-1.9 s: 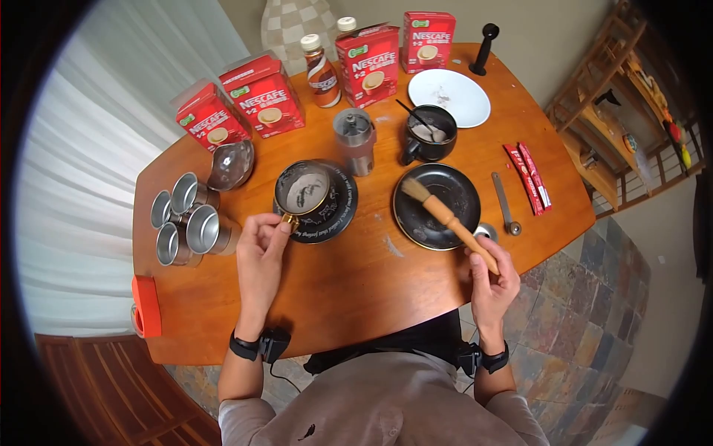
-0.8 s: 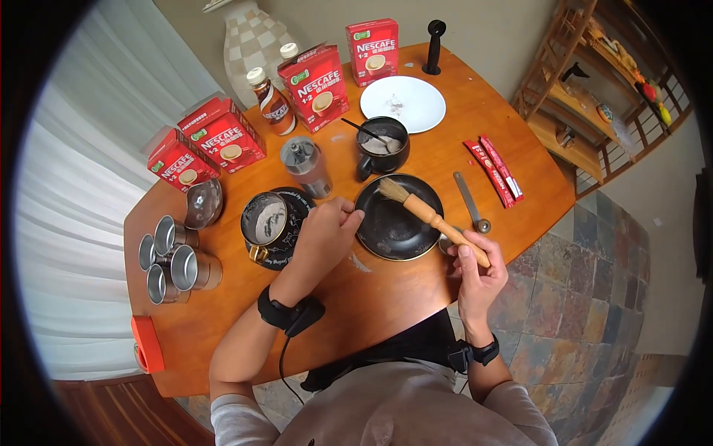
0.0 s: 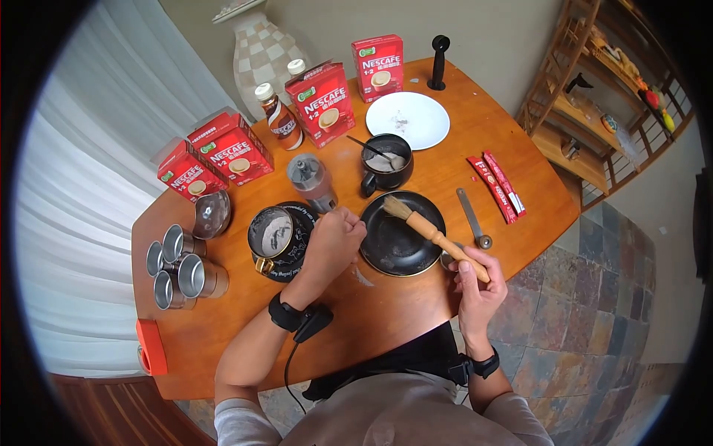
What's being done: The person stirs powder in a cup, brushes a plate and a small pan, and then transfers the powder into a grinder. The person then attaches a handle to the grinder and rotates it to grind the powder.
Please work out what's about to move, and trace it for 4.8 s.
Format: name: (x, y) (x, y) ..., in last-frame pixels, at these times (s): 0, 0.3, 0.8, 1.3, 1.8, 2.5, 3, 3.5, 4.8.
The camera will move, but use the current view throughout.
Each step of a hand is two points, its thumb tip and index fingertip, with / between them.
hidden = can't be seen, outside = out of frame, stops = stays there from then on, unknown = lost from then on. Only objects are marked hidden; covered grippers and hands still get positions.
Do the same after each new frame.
wooden-handled brush: (435, 235) (434, 235) (433, 233) (427, 235) (418, 242) (418, 244) (418, 244) (418, 244) (404, 250)
white plate: (408, 120) (408, 120) (408, 120) (408, 120) (408, 120) (407, 120) (414, 119) (464, 124) (393, 384)
left hand: (362, 224)/(356, 230) (363, 223)/(357, 231) (354, 226)/(351, 218) (345, 252)/(341, 228) (349, 261)/(346, 240) (362, 253)/(359, 234) (354, 254)/(350, 236) (352, 246)/(355, 238) (348, 374)/(367, 374)
right hand: (461, 262)/(465, 249) (461, 262)/(464, 249) (466, 259)/(467, 246) (454, 267)/(457, 256) (429, 276)/(434, 255) (443, 135)/(458, 144) (447, 126)/(444, 135) (506, 137)/(503, 148) (430, 274)/(431, 259)

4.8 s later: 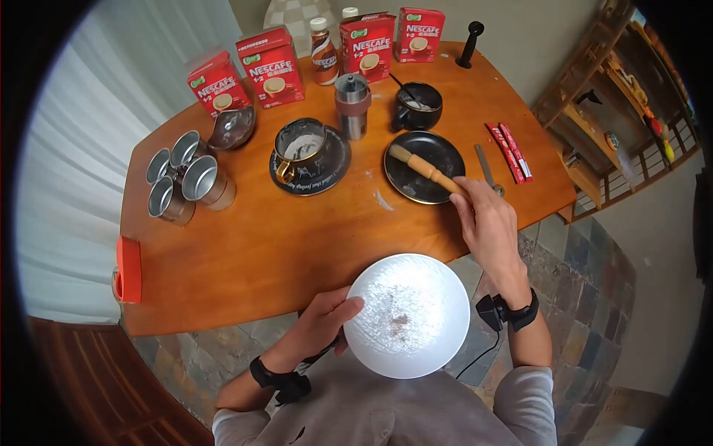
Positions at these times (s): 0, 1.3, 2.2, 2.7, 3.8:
wooden-handled brush: (432, 174) (418, 203) (416, 213) (431, 234) (453, 259)
right hand: (456, 197)/(459, 183) (448, 217)/(444, 198) (450, 225)/(446, 207) (468, 244)/(462, 224) (482, 274)/(478, 255)

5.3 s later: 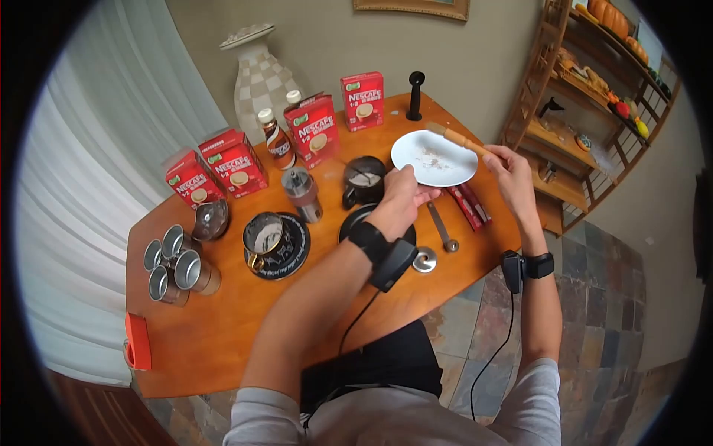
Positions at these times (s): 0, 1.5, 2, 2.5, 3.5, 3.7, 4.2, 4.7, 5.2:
wooden-handled brush: (462, 140) (420, 150) stops
white plate: (435, 158) (406, 148) stops
plain black mug: (365, 181) (365, 179) (362, 175) (375, 221) (353, 243) (348, 249) (352, 242) stops
small black spoon: (355, 171) (353, 168) (353, 167) (365, 202) (334, 239) (320, 239) (353, 224) hidden hidden
left hand: (410, 167)/(419, 164) (358, 192)/(340, 187) (351, 186)/(345, 198) (356, 235)/(347, 244) (329, 265)/(318, 275) stops
right hand: (485, 158)/(485, 150) (416, 202)/(425, 203) (417, 222)/(424, 223) (417, 214)/(418, 215) (341, 227)/(344, 214) (324, 242)/(324, 231) (358, 229)/(364, 223) (349, 242)/(352, 235) (354, 246)/(354, 238)

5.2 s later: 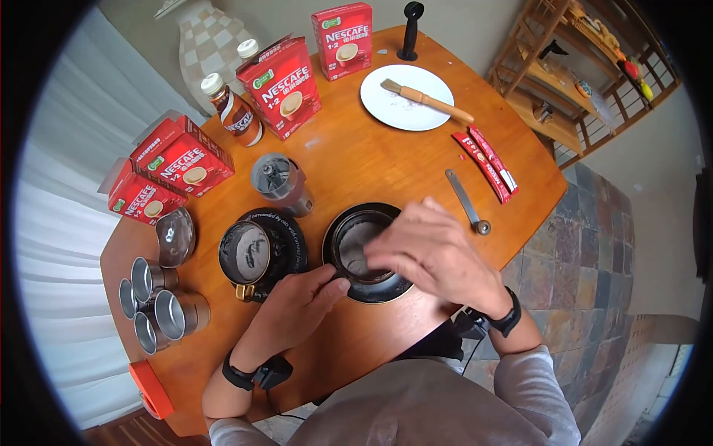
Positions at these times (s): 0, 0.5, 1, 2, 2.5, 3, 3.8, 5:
right hand: (379, 266)/(378, 256) (375, 263)/(377, 252) (380, 265)/(382, 253) (385, 259)/(397, 254) (378, 250)/(383, 244) (379, 261)/(380, 254) (386, 260)/(386, 253) (381, 259)/(382, 248)

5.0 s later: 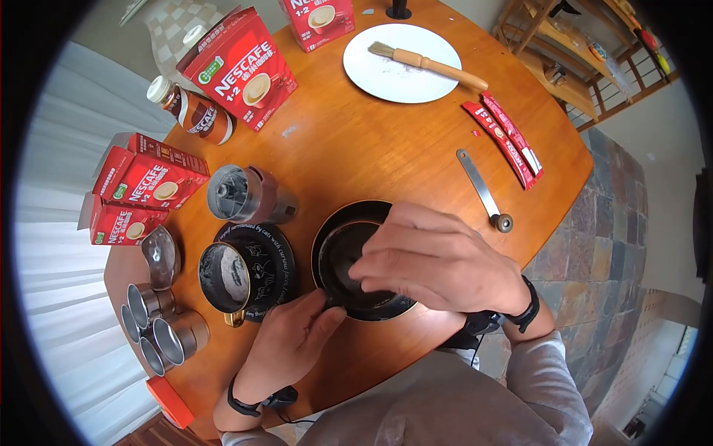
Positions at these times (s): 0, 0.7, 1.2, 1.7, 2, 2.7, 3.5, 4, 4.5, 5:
right hand: (376, 289)/(377, 278) (383, 281)/(382, 264) (386, 313)/(389, 297) (393, 298)/(396, 283) (390, 286)/(390, 271) (394, 285)/(396, 276) (382, 294)/(393, 285) (369, 285)/(385, 273) (367, 282)/(376, 272) (371, 297)/(380, 286)

